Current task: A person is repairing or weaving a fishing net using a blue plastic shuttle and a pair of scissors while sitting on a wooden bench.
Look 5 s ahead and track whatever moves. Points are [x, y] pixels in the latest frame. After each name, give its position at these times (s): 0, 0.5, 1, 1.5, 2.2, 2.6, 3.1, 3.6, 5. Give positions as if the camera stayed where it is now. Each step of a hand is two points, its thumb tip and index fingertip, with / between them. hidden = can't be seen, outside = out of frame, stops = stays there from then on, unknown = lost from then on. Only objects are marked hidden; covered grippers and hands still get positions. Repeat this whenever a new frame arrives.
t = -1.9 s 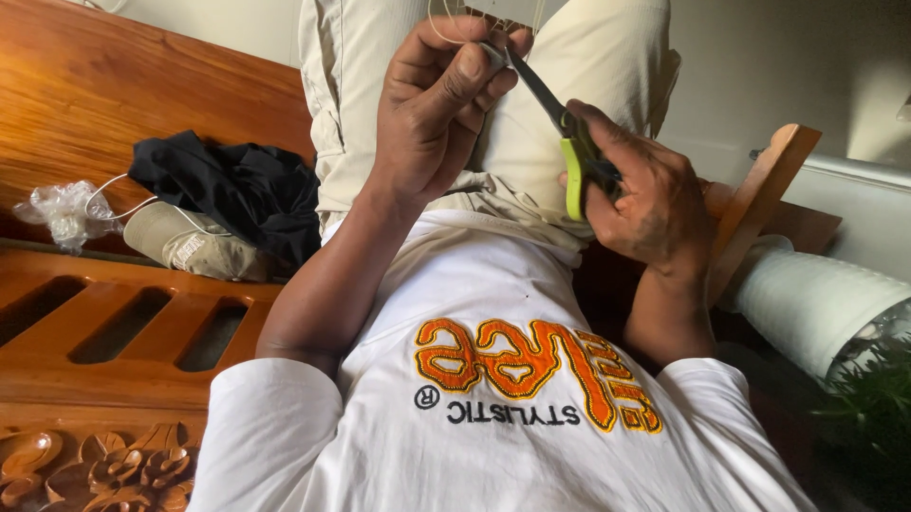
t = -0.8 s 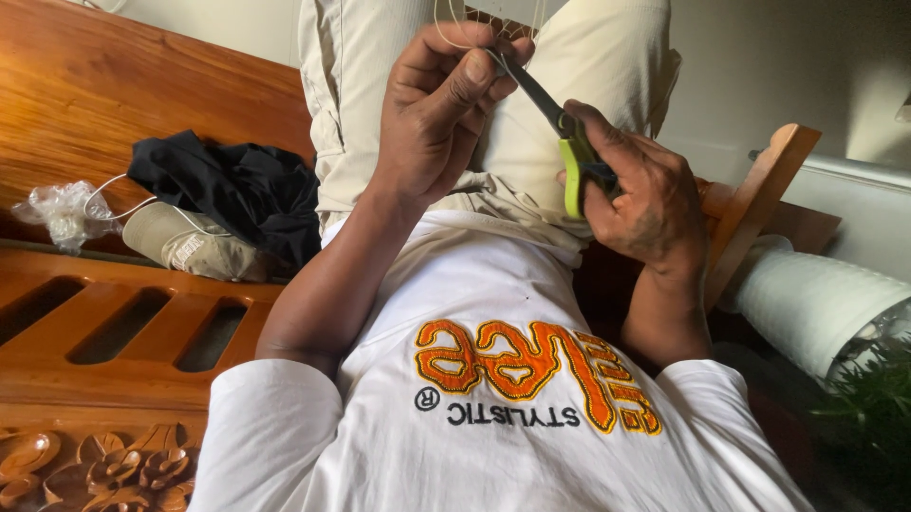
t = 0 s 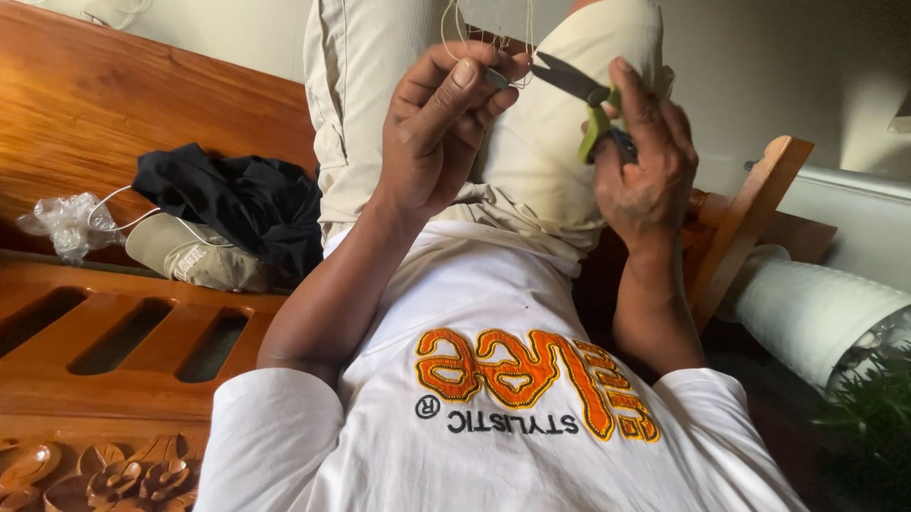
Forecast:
green-handled scissors: [594, 100] [598, 77] [588, 73] [586, 76] [492, 205] [502, 213] stops
blue plastic netting shuttle: [623, 144] [632, 118] [625, 111] [621, 114] [513, 219] [635, 87] [680, 90] [750, 100] [708, 113]
fishing net with sinkers: [488, 47] [485, 54] [486, 55] [488, 55] outside [498, 29] [544, 8] [492, 20] [523, 28]
left hand: [470, 71]/[489, 60] [466, 72]/[489, 63] [466, 75]/[488, 68] [471, 74]/[491, 67] outside [504, 55]/[502, 53] [574, 136]/[540, 87] [523, 98]/[488, 74] [551, 124]/[524, 92]
right hand: [600, 119]/[628, 73] [636, 92]/[642, 42] [638, 82]/[630, 32] [632, 88]/[622, 38] [527, 228]/[505, 203] [628, 110]/[593, 110] [730, 94]/[714, 51] [788, 98]/[761, 77] [675, 119]/[675, 95]

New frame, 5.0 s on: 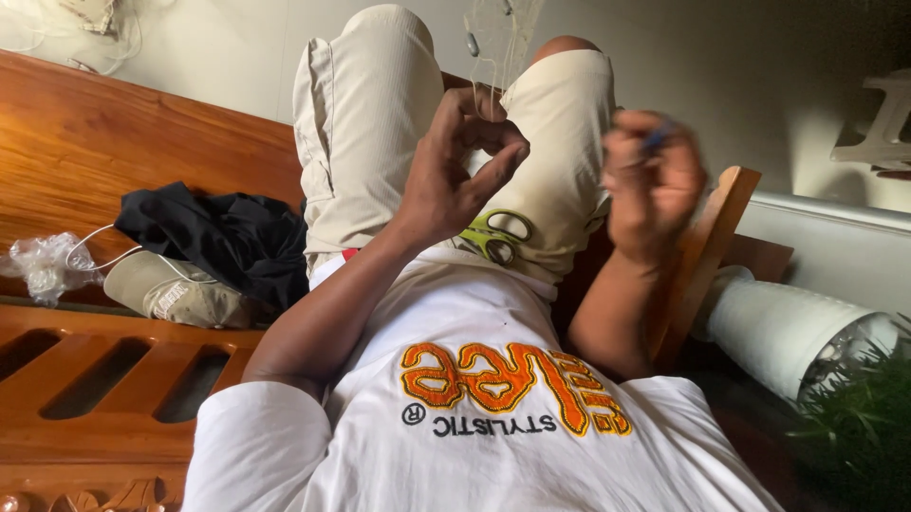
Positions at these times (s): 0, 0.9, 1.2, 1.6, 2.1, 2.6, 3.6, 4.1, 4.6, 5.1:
blue plastic netting shuttle: [655, 138] [565, 126] [543, 129] [535, 134] [535, 138] [533, 141] [518, 136] [511, 130] [504, 250] [514, 159]
fishing net with sinkers: [491, 68] [446, 82] [438, 85] [455, 90] [459, 97] [459, 99] [460, 98] [467, 93] [479, 90] [472, 92]
left hand: [520, 150]/[495, 122] [455, 136]/[446, 126] [453, 137]/[429, 119] [461, 139]/[443, 121] [470, 138]/[446, 125] [469, 142]/[451, 128] [464, 136]/[444, 121] [486, 140]/[466, 126] [494, 120]/[471, 112] [481, 122]/[461, 111]
right hand: [627, 144]/[627, 124] [522, 130]/[520, 142] [501, 131]/[498, 138] [493, 124]/[493, 132] [494, 126]/[492, 133] [490, 129]/[490, 132] [503, 130]/[501, 118] [527, 131]/[527, 92] [500, 260]/[475, 269] [523, 170]/[515, 160]

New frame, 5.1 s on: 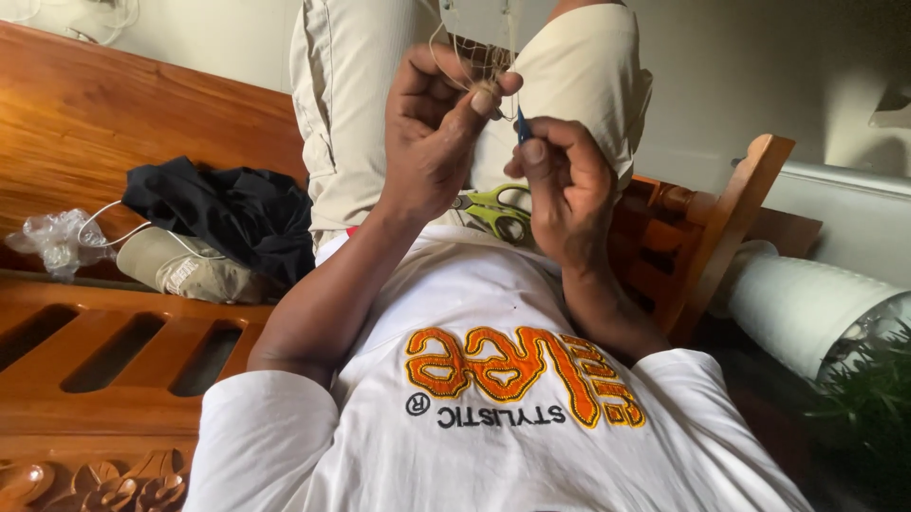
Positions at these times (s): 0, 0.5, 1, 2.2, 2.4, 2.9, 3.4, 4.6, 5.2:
blue plastic netting shuttle: [524, 132] [575, 135] [555, 135] [536, 223] [502, 302] [489, 71] [480, 76] [760, 117] [547, 209]
fishing net with sinkers: [477, 57] [479, 58] [479, 59] [441, 50] [441, 53] [433, 38] [439, 41] [437, 37] [447, 39]
left hand: [487, 91]/[465, 80] [497, 97]/[475, 88] [489, 94]/[470, 84] [462, 108]/[429, 81] [482, 120]/[431, 87] [422, 68]/[414, 84] [427, 73]/[418, 89] [420, 72]/[421, 87] [464, 76]/[430, 90]
right hand: [534, 145]/[525, 133] [568, 140]/[551, 112] [526, 136]/[506, 144] [539, 236]/[523, 220] [517, 310]/[500, 293] [505, 70]/[499, 51] [492, 67]/[488, 53] [762, 141]/[768, 94] [548, 230]/[543, 210]

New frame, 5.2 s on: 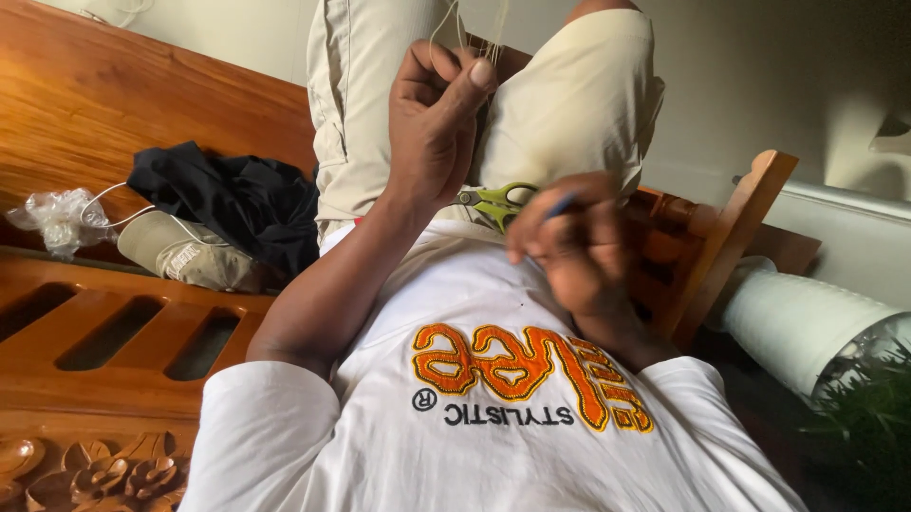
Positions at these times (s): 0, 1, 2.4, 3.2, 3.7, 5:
blue plastic netting shuttle: [559, 208] hidden [494, 63] [696, 184] [543, 235] [523, 76]
fishing net with sinkers: [470, 36] [445, 25] [460, 25] [467, 35] [477, 38] [512, 21]
left hand: [484, 72]/[449, 85] [435, 69]/[432, 80] [443, 53]/[436, 77] [453, 63]/[453, 79] [490, 81]/[454, 93] [502, 87]/[502, 53]
right hand: [560, 228]/[555, 209] [556, 116]/[536, 121] [515, 57]/[509, 53] [663, 146]/[683, 114] [546, 249]/[531, 253] [545, 70]/[528, 72]

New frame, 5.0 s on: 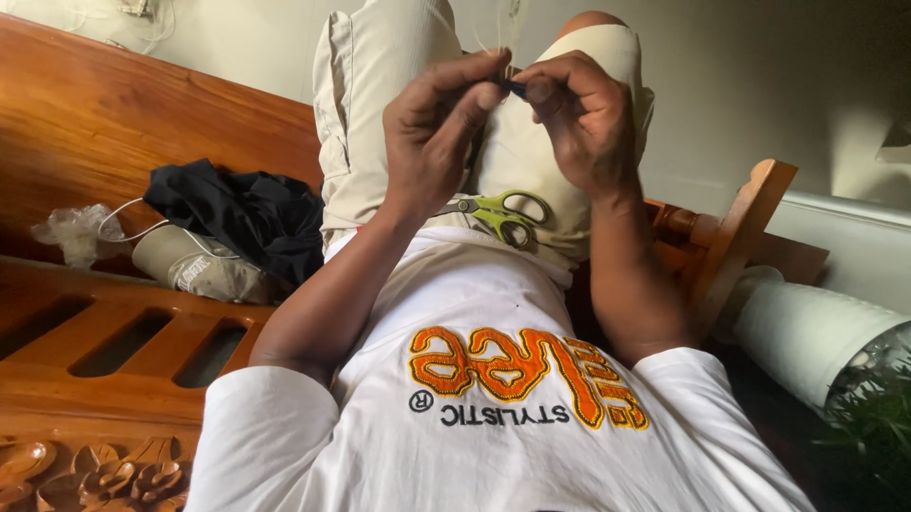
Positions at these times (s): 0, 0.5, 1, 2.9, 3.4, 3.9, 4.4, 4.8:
blue plastic netting shuttle: [512, 87] [518, 87] [501, 61] [685, 70] [670, 160] [541, 71] [520, 66] [517, 52]
fishing net with sinkers: [498, 36] [523, 19] [523, 19] [544, 17] [512, 28] [484, 35] stops
left hand: [493, 97]/[492, 66] [515, 98]/[519, 71] [480, 45]/[509, 26] [529, 82]/[537, 62] [504, 63]/[505, 41] [479, 67]/[476, 50] [476, 76]/[481, 61] [493, 83]/[490, 73]
right hand: [532, 80]/[517, 83] [556, 93]/[561, 65] [512, 123]/[500, 131] [799, 50]/[754, 61] [677, 171]/[640, 155] [551, 77]/[546, 75] [529, 65]/[523, 64] [529, 51]/[522, 35]

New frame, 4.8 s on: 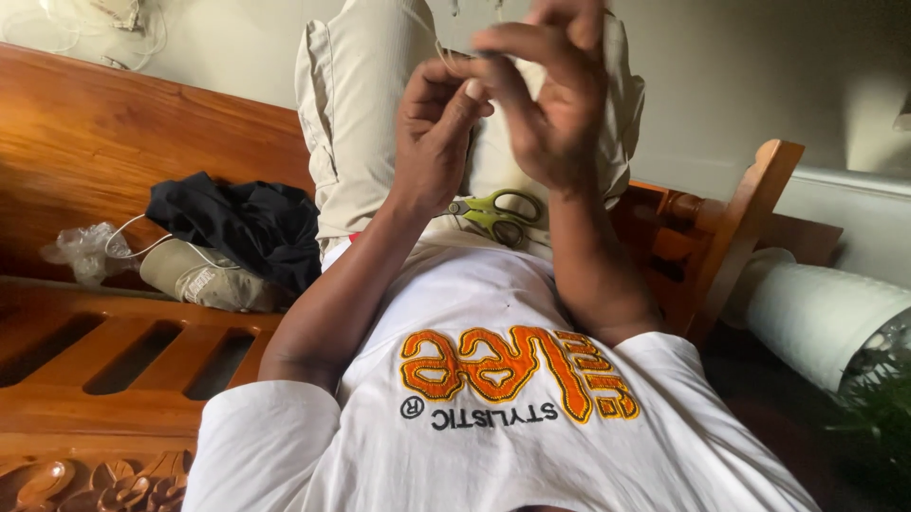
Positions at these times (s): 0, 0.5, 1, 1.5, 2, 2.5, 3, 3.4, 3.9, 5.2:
blue plastic netting shuttle: [492, 60] [626, 142] [502, 112] [474, 89] [519, 96] [522, 140] [602, 163] [558, 154] [550, 142] [417, 322]
fishing net with sinkers: [455, 43] [426, 44] [424, 49] [433, 50] [450, 50] [442, 57] [436, 65] stops
left hand: [475, 88]/[472, 78] [432, 87]/[417, 71] [469, 109]/[419, 77] [463, 107]/[434, 81] [454, 86]/[449, 79] [456, 96]/[443, 90] [444, 104]/[430, 101] [442, 111]/[427, 104] [444, 114]/[425, 109] [463, 149]/[427, 120]
right hand: [504, 59]/[497, 42] [641, 129]/[637, 122] [507, 125]/[502, 117] [485, 91]/[476, 76] [521, 110]/[515, 80] [528, 158]/[525, 143] [595, 173]/[598, 156] [558, 165]/[553, 155] [545, 155]/[539, 147] [433, 319]/[417, 308]

